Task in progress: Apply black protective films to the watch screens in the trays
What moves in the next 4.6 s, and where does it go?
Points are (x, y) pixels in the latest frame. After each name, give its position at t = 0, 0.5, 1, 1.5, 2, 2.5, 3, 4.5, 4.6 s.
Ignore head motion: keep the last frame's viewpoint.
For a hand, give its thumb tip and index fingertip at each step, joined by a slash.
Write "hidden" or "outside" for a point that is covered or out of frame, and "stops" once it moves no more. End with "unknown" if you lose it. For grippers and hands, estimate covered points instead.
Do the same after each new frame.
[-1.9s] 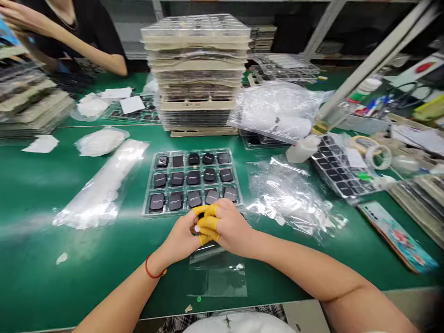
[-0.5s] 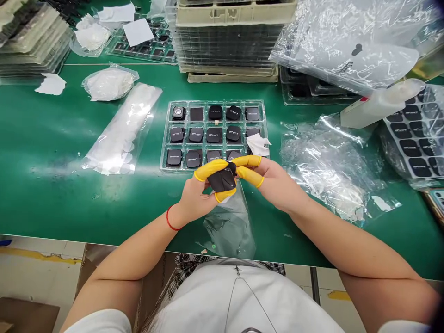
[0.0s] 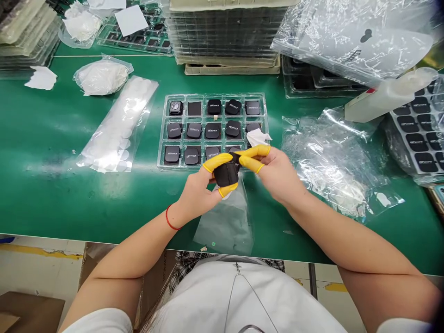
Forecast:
black square smartwatch body: (225, 173) (226, 177) (228, 182) (228, 182) (232, 182) (226, 168) (191, 105) (195, 108) (195, 108)
black square smartwatch body: (176, 108) (176, 108) (176, 108) (176, 108) (176, 108) (176, 108) (176, 108) (221, 175) (224, 175)
clear backing sheet: (225, 220) (217, 225) (214, 226) (215, 226) (216, 228) (217, 227) (213, 224) (245, 227) (239, 225)
black protective film with logo: (235, 160) (235, 179) (228, 181) (228, 181) (233, 181) (226, 167) (191, 104) (195, 107) (195, 107)
left hand: (233, 185)/(228, 159) (234, 189)/(233, 163) (236, 192)/(238, 167) (236, 193)/(237, 168) (235, 197)/(238, 177) (236, 189)/(231, 164) (230, 188)/(234, 171) (245, 191)/(235, 168) (243, 192)/(237, 168)
right hand: (238, 159)/(240, 158) (241, 172)/(243, 171) (235, 178)/(238, 178) (233, 175)/(237, 177) (227, 190)/(221, 171) (225, 160)/(223, 148) (190, 108)/(195, 105) (281, 143)/(272, 143) (304, 124)/(297, 119)

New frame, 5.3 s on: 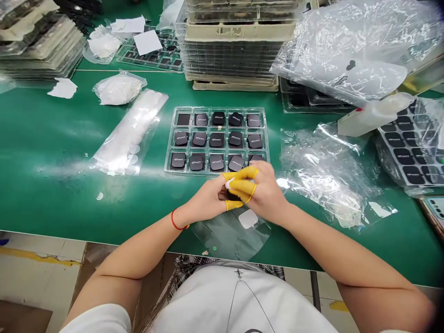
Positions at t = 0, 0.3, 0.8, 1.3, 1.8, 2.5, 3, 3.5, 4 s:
black square smartwatch body: (232, 192) (227, 194) (203, 198) (211, 172) (219, 171) (238, 195) (238, 196) (238, 196) (241, 194)
small white wiping cloth: (230, 184) (229, 188) (246, 160) stops
clear backing sheet: (232, 233) (233, 234) (257, 199) (235, 212) (241, 216) (249, 227) (248, 230) (247, 230) (251, 233)
black protective film with logo: hidden hidden hidden (264, 178) (263, 183) (241, 194) (240, 195) (240, 195) (242, 192)
left hand: (243, 203)/(243, 178) (241, 204)/(243, 181) (224, 214)/(215, 177) (225, 190)/(220, 156) (224, 171)/(231, 169) (248, 208)/(247, 181) (248, 209)/(248, 182) (247, 209)/(247, 183) (250, 214)/(249, 189)
right hand: (235, 187)/(228, 191) (233, 187)/(227, 191) (252, 163)/(237, 180) (262, 177)/(253, 164) (278, 183)/(267, 185) (238, 183)/(237, 188) (238, 185)/(238, 189) (238, 185)/(238, 189) (231, 200)/(226, 189)

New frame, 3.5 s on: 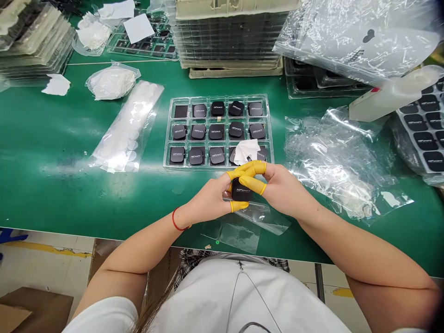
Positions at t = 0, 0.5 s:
right hand: (238, 179)/(239, 183) (232, 194)/(226, 183)

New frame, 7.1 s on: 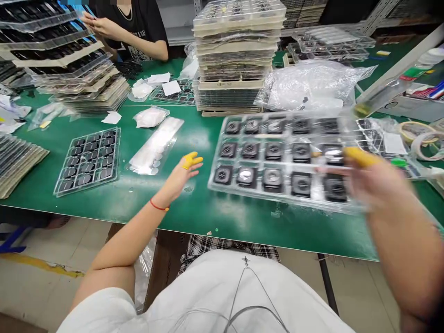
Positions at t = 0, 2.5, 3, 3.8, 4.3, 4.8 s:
black square smartwatch body: (335, 188) hidden (234, 179) (234, 181) (233, 181) (222, 166)
black square smartwatch body: (301, 183) (236, 165) stops
clear tray of face-down watches: (281, 157) (221, 150) stops
small white wiping cloth: hidden (291, 131) (343, 120) (236, 178) (234, 177) (269, 167)
right hand: (324, 147)/(314, 148) (294, 127)/(296, 124) (344, 119)/(348, 117) (238, 179)/(229, 176) (240, 177)/(230, 175) (269, 174)/(260, 162)

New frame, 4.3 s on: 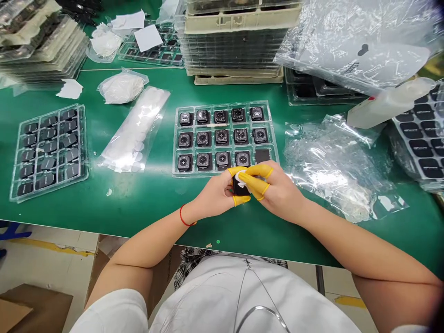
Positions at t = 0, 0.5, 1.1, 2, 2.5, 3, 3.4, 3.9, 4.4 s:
black square smartwatch body: (240, 186) (223, 169) (226, 169) (227, 169) (239, 185) (227, 162) (210, 161) (220, 164) (243, 188)
small white wiping cloth: (241, 178) (290, 165) (280, 174) stops
sheet of black films: (423, 137) (423, 137) (423, 137) (435, 128) outside (249, 183) (236, 204) (250, 197) (246, 224)
black protective film with logo: hidden hidden hidden hidden hidden hidden (264, 185) (275, 175) (249, 188)
left hand: (250, 198)/(249, 173) (237, 183)/(232, 156) (242, 181)/(227, 156) (243, 183)/(228, 157) (247, 199)/(242, 173) (238, 172)/(229, 152) (227, 174)/(210, 151) (236, 175)/(225, 152) (251, 201)/(251, 173)
right hand: (251, 184)/(237, 183) (291, 177)/(283, 164) outside (432, 156)/outside outside/(439, 157) (236, 248)/(232, 233) (265, 178)/(253, 167) (280, 168)/(277, 165) (249, 180)/(247, 178)

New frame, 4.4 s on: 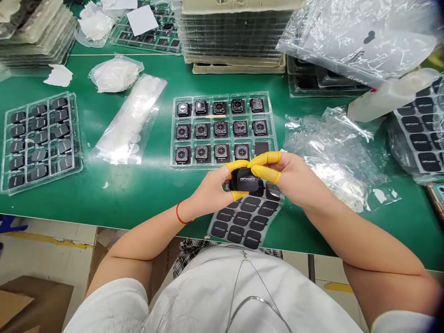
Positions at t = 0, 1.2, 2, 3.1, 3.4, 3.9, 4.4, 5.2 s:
black square smartwatch body: (242, 180) (248, 176) (259, 152) (262, 149) stops
black square smartwatch body: (241, 152) (241, 152) (241, 152) (235, 171) (237, 174) (235, 185) (228, 166) (233, 170)
small white wiping cloth: (279, 167) (279, 167) (279, 167) (279, 167) (276, 162) (232, 175) (279, 134) (279, 134)
sheet of black films: (244, 216) (242, 220) (241, 215) (239, 214) (239, 216) (236, 222) (243, 200) (248, 203)
black protective film with logo: (248, 179) (248, 175) hidden (262, 149) stops
left hand: (249, 192)/(250, 165) (247, 192)/(247, 160) (240, 180)/(240, 160) (243, 184)/(240, 160) (246, 188)/(244, 164) (245, 195)/(247, 174) (240, 178)/(234, 152) (243, 183)/(241, 158)
right hand: (248, 171)/(246, 170) (245, 165)/(241, 154) (249, 154)/(246, 149) (299, 144)/(308, 140) (274, 164)/(269, 167) (237, 176)/(231, 179) (256, 171)/(252, 164) (255, 172)/(252, 167)

